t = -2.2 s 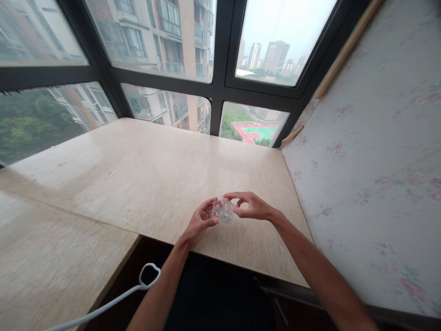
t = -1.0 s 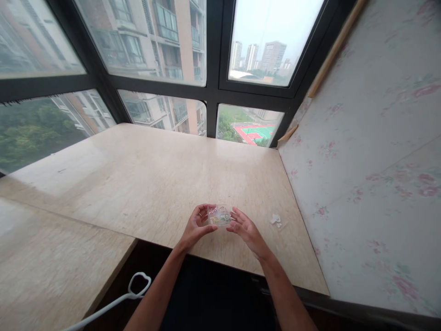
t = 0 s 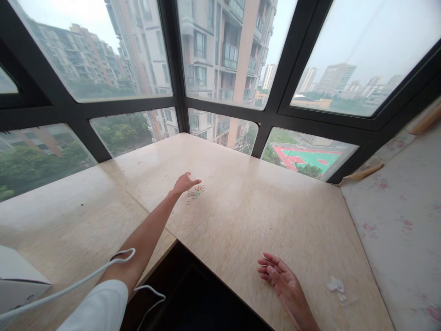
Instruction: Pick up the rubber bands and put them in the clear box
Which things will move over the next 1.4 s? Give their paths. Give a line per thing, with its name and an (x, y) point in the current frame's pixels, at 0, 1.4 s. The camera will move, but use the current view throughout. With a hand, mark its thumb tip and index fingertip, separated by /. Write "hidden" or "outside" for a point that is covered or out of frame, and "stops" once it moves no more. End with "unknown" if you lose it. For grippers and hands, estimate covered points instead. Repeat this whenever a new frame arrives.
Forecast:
clear plastic box: (191, 186) (326, 293)
clear lid with white label: (340, 291) (346, 284)
bunch of colored rubber bands: (196, 192) (211, 194)
left hand: (201, 181)/(192, 174) (327, 311)/(315, 274)
right hand: (271, 265)/(265, 255) (345, 290)/(357, 273)

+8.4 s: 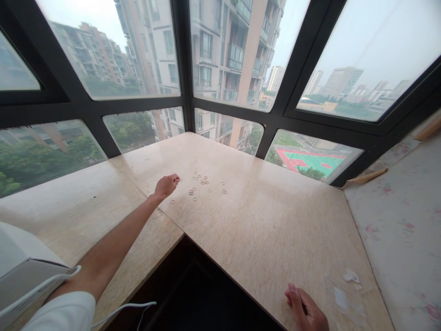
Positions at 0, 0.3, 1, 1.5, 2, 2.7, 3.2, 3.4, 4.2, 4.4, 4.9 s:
left hand: (178, 181)/(179, 181) (175, 182)/(179, 180) (194, 195)/(196, 195) (188, 184)/(188, 180) (196, 181)/(198, 176) (276, 227)/(278, 221) (281, 244)/(286, 246) (282, 248)/(287, 251) (274, 260)/(283, 263) (258, 276)/(272, 280) (237, 272)/(249, 274)

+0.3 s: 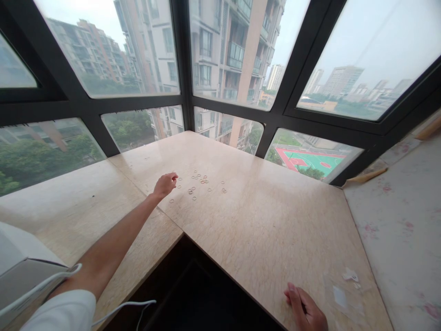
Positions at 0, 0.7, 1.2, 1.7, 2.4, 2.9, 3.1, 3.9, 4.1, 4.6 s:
left hand: (175, 181)/(178, 179) (193, 194)/(196, 194) (188, 183)/(188, 179) (196, 180)/(197, 175) (276, 226)/(278, 220) (281, 243)/(285, 245) (281, 247)/(287, 250) (274, 259)/(282, 262) (258, 275)/(271, 279) (236, 272)/(248, 273)
right hand: (290, 287)/(286, 298) (289, 287)/(284, 297) (290, 288)/(286, 300) (290, 289)/(286, 300) (295, 286)/(288, 297) (303, 289)/(295, 300) (352, 316)/(353, 306) (346, 314)/(348, 304) (314, 292)/(314, 283) (234, 203)/(234, 195)

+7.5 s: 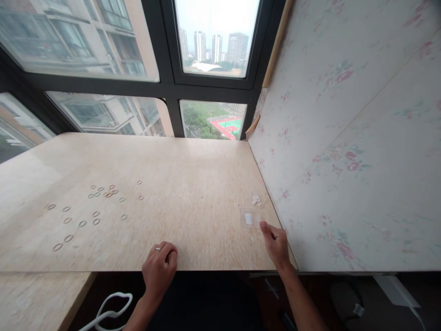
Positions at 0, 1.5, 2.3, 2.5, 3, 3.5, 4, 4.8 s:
small rubber band: (260, 223) (245, 211) hidden hidden hidden hidden hidden hidden
small rubber band: (141, 198) (141, 198) (141, 198) (141, 198) (139, 200) (156, 197) (226, 204) hidden
left hand: (170, 250)/(174, 255) (171, 240)/(176, 244) (149, 216)/(147, 212) (131, 206)/(130, 203) (137, 201)/(138, 205) (154, 200)/(155, 199) (223, 206)/(225, 205) (233, 207)/(226, 210)
right hand: (261, 223)/(272, 239) (247, 212)/(249, 212) (233, 235)/(248, 245) (233, 237)/(248, 247) (235, 236)/(249, 246) (234, 234)/(248, 245) stops

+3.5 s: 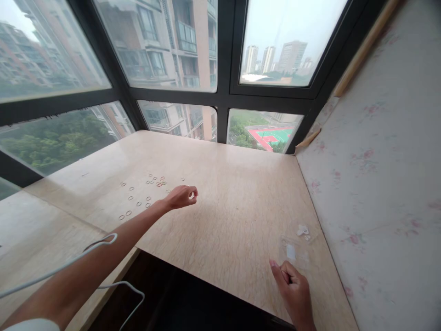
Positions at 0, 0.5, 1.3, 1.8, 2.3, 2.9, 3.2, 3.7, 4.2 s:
small rubber band: (196, 196) (268, 225) hidden hidden hidden hidden hidden hidden hidden
small rubber band: (183, 178) (183, 178) (183, 178) (183, 178) (183, 178) (183, 184) (187, 188) (228, 201) (296, 236)
left hand: (194, 198)/(195, 197) (264, 226)/(265, 225) (274, 230)/(265, 230) (227, 216)/(213, 225) (214, 217)/(208, 223) (212, 214)/(207, 220) (212, 210)/(207, 219) (212, 208)/(204, 216) (213, 208)/(203, 216)
right hand: (273, 264)/(289, 285) (275, 262)/(289, 284) (275, 263)/(289, 284) (271, 261)/(286, 282) (183, 189)/(186, 186) (183, 187)/(186, 186) (187, 191)/(188, 189) (227, 199)/(231, 201) (295, 235)/(295, 239)

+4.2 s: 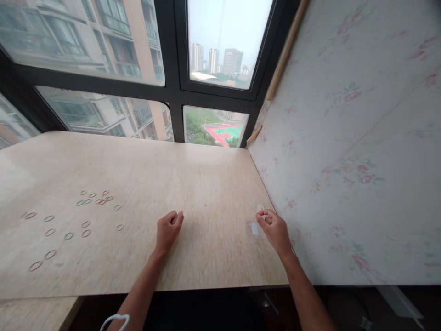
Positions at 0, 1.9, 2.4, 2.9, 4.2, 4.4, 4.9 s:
small dark rubber band: (86, 224) (86, 224) (85, 227) (106, 210) (250, 222) (249, 221) hidden
left hand: (180, 213)/(170, 225) (70, 234)/(75, 231) (84, 227)/(85, 230) (103, 212)/(103, 213) (249, 223)/(251, 223) (248, 222)/(249, 223) (205, 222)/(204, 224)

